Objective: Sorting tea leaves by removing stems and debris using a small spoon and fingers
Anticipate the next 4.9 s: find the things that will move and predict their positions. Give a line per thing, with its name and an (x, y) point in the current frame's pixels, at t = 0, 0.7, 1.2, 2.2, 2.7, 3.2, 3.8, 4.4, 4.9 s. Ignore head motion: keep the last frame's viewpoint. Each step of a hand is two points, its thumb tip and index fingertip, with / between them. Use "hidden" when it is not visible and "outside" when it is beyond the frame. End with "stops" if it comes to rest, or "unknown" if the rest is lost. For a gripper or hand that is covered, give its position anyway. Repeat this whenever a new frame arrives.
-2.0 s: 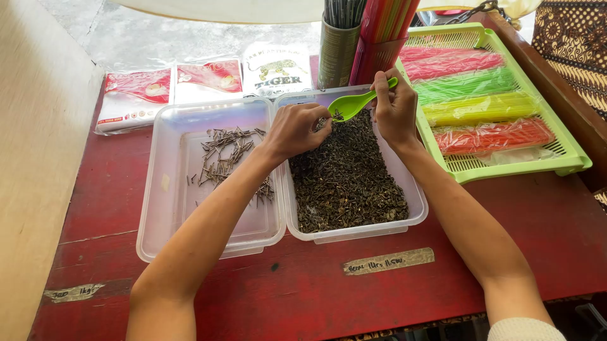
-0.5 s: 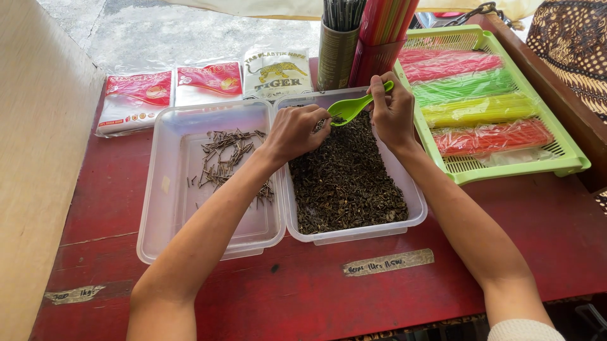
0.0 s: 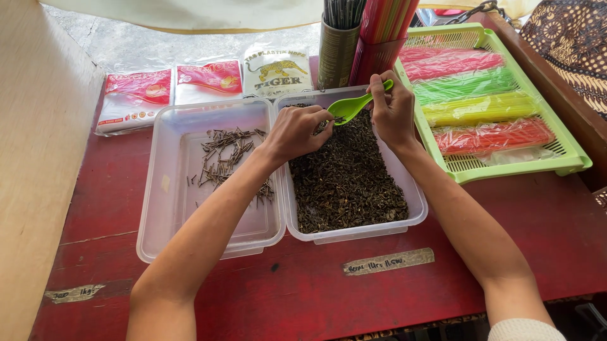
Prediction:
small green plastic spoon: (354, 106) (352, 107) (353, 108) (339, 100) (343, 103) (352, 99) (369, 90) (361, 104) (345, 105)
pinch of thin brown tea stems: (336, 119) hidden hidden (317, 94) stops
left hand: (331, 124)/(330, 122) (332, 124)/(339, 124) (333, 129)/(340, 127) (320, 98)/(319, 95) stops
right hand: (377, 76)/(369, 92) (377, 77)/(368, 94) (376, 76)/(366, 94) (357, 86)/(353, 95) (371, 78)/(360, 92) (382, 71)/(370, 86) (373, 89)/(373, 86) (360, 95)/(363, 102) (350, 101)/(344, 103)

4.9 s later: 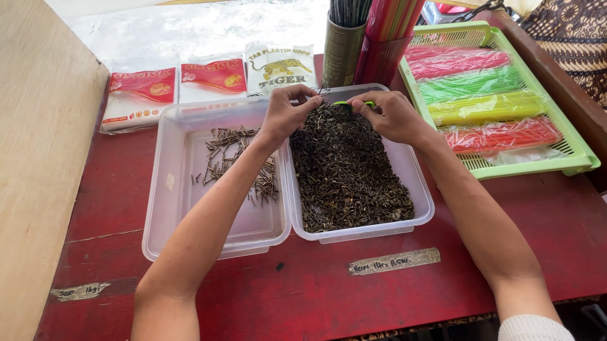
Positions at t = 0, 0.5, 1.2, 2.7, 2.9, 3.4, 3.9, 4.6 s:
small green plastic spoon: (349, 104) (344, 119) (382, 99) (355, 115) (352, 117) (365, 120) (365, 129) (361, 131)
pinch of thin brown tea stems: (322, 93) (322, 93) (321, 93) (320, 93) (321, 93) (321, 93) (332, 125) (336, 135)
left hand: (320, 100)/(320, 96) (320, 100)/(320, 96) (319, 99)/(319, 95) (318, 100)/(320, 96) (319, 101)/(321, 97) (318, 101)/(321, 97) (334, 122)/(340, 121) (336, 129)/(339, 128)
right hand: (354, 101)/(348, 102) (355, 116)/(347, 118) (384, 98)/(386, 93) (366, 109)/(362, 110) (360, 113)/(355, 113) (375, 107)/(375, 113) (375, 113)/(376, 124) (370, 111)/(368, 120)

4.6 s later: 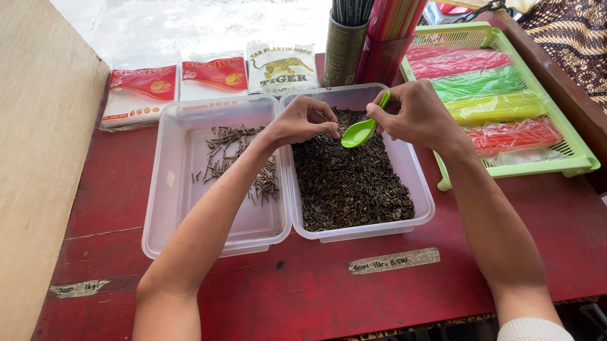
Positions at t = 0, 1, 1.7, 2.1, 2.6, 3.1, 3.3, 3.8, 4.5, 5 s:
small green plastic spoon: (363, 129) (362, 126) (364, 107) (364, 107) (360, 111) (359, 110) stops
pinch of thin brown tea stems: (338, 134) (342, 135) (338, 113) (341, 115) (339, 123) (339, 123) (340, 122) (341, 120) (342, 118) (342, 115)
left hand: (338, 127)/(341, 126) (337, 132)/(340, 129) (333, 114)/(338, 111) (334, 117)/(338, 114) (337, 125)/(338, 125) (334, 121)/(338, 121) stops
right hand: (372, 109)/(370, 118) (374, 104)/(369, 113) (379, 84)/(375, 94) (378, 84)/(375, 93) (372, 88)/(368, 98) stops

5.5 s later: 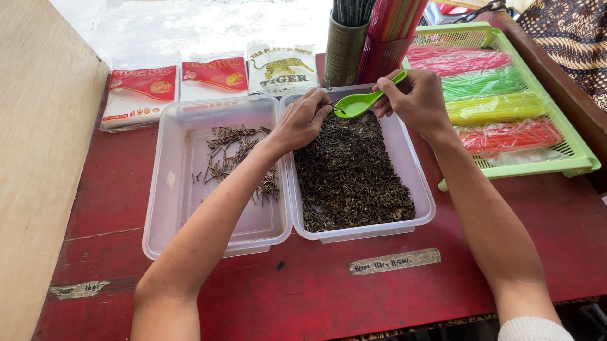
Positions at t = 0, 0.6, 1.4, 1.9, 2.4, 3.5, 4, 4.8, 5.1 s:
small green plastic spoon: (362, 102) (369, 102) (368, 99) (359, 105) (356, 95) (347, 111) (346, 112) (344, 104) (341, 96)
pinch of thin brown tea stems: (335, 106) (333, 104) (331, 101) (332, 108) (329, 101) (326, 95) (256, 139) (256, 159) hidden
left hand: (329, 107)/(331, 110) (329, 111)/(329, 111) (328, 108)/(329, 109) (328, 111)/(329, 112) (327, 106)/(326, 107) (327, 99)/(327, 103) (252, 141)/(250, 146) (252, 160)/(253, 158) (250, 154)/(250, 152)
right hand: (380, 79)/(374, 89) (389, 77)/(381, 89) (388, 78)/(381, 89) (376, 83)/(369, 95) (367, 86)/(363, 90) (360, 95)/(356, 104) (358, 97)/(353, 104) (359, 93)/(352, 98) (355, 96)/(347, 90)

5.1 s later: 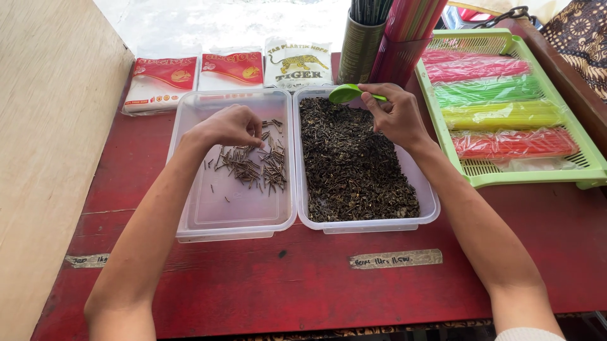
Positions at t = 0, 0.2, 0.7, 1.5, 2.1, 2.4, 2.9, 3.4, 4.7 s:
small green plastic spoon: (351, 93) (351, 97) (359, 111) (363, 105) (364, 97) (363, 98) (378, 102) (370, 109) (364, 112)
left hand: (259, 146)/(259, 144) (281, 117)/(280, 114) (325, 124)/(329, 124) (321, 109)/(324, 106) (323, 91)/(328, 89) (321, 92)/(325, 90) (326, 94)/(325, 104) (333, 104)/(336, 101) (334, 111)/(337, 110)
right hand: (365, 94)/(357, 88) (367, 91)/(358, 89) (374, 89)/(368, 102) (379, 84)/(371, 99) (373, 85)/(373, 95) (373, 86)/(374, 95) (381, 85)/(385, 95) (380, 98)/(381, 108) (376, 120)/(374, 116)

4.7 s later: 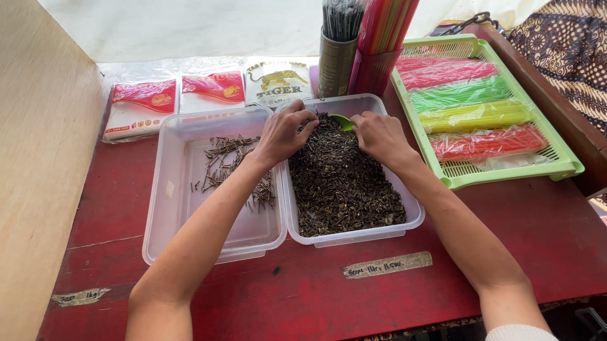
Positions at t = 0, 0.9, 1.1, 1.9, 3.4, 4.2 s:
small green plastic spoon: (344, 122) (346, 127) (344, 128) (342, 127) (330, 128) (328, 126)
left hand: (314, 123)/(317, 122) (314, 122)/(315, 119) (314, 121)/(315, 118) (313, 116)/(315, 116) (298, 101)/(302, 103) (302, 103)/(303, 102)
right hand: (356, 129)/(354, 125) (361, 130)/(354, 126) (357, 128)/(350, 126) (349, 127)/(344, 127) (349, 127)/(337, 122) (334, 131)/(334, 119)

